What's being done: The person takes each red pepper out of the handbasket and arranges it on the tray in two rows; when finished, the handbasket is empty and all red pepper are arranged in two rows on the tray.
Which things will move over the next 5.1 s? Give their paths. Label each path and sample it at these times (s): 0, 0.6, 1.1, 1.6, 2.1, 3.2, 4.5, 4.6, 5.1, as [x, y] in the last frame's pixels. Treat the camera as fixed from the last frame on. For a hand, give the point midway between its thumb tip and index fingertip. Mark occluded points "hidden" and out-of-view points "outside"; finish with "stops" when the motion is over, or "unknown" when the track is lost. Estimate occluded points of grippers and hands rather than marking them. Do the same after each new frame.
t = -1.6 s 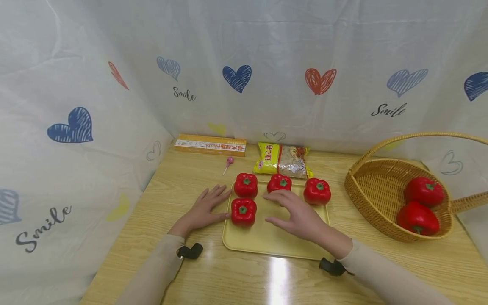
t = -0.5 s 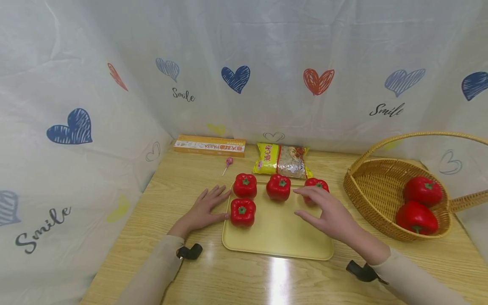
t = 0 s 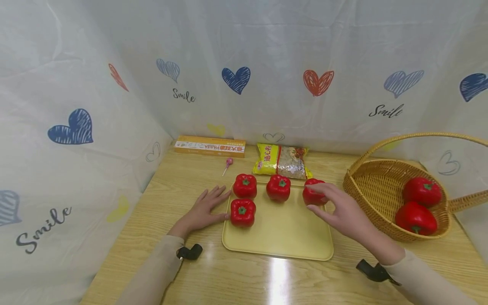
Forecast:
red bell pepper: [422, 192] [422, 192] [422, 192] [422, 192] [422, 192] [422, 192] [412, 187] [408, 187] [391, 185]
right hand: [308, 200] [329, 195] [344, 192] [359, 187] [371, 182] [398, 168] [407, 184] [403, 183] [385, 179]

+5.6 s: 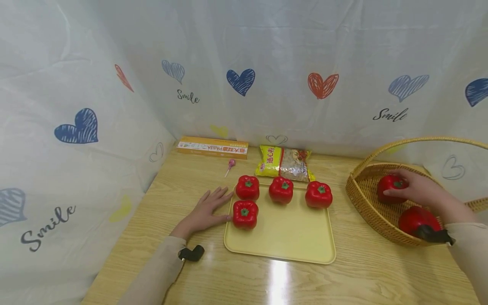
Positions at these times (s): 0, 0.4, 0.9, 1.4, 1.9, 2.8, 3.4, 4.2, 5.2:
red bell pepper: [393, 189] [392, 189] [390, 189] [393, 188] [397, 187] [397, 188] [395, 192] [391, 198] [367, 208]
right hand: [387, 184] [386, 183] [384, 183] [385, 182] [391, 181] [391, 183] [390, 187] [386, 194] [359, 208]

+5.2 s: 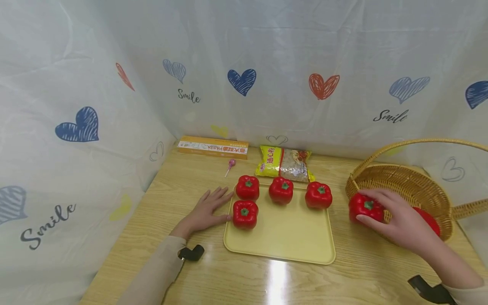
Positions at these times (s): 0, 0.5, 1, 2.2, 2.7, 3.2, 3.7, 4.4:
red bell pepper: [367, 209] [353, 215] [339, 218] [308, 221] [296, 220] [287, 219] [282, 219] [282, 218]
right hand: [359, 208] [344, 215] [331, 219] [299, 221] [287, 220] [279, 220] [274, 220] [273, 219]

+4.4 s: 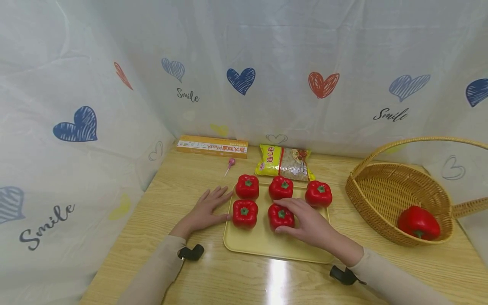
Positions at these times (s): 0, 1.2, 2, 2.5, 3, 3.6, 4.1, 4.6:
right hand: [273, 218] [283, 217] [300, 216] [313, 216] [330, 212] [349, 203] [366, 199] [382, 199]

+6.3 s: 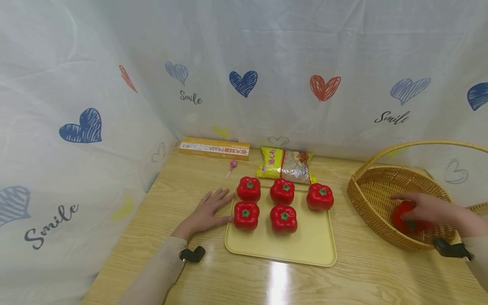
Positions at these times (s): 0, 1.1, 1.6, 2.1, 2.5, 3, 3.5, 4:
red bell pepper: [411, 218] [390, 201] [392, 197] [398, 192] [398, 190] [397, 190] [400, 190] [401, 191]
right hand: [398, 210] [388, 194] [393, 187] [404, 181] [408, 180] [402, 182] stops

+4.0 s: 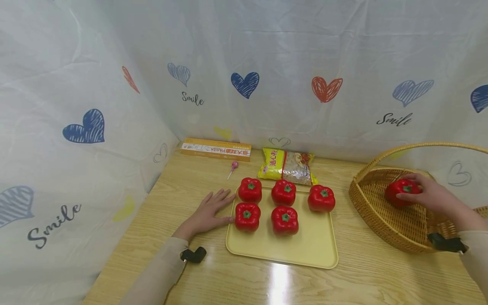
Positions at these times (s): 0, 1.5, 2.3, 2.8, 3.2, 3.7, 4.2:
red bell pepper: [403, 193] [402, 196] [404, 193] [402, 194] [401, 195] [399, 197] [392, 203]
right hand: [405, 187] [400, 187] [402, 187] [398, 187] [397, 188] [395, 190] [388, 197]

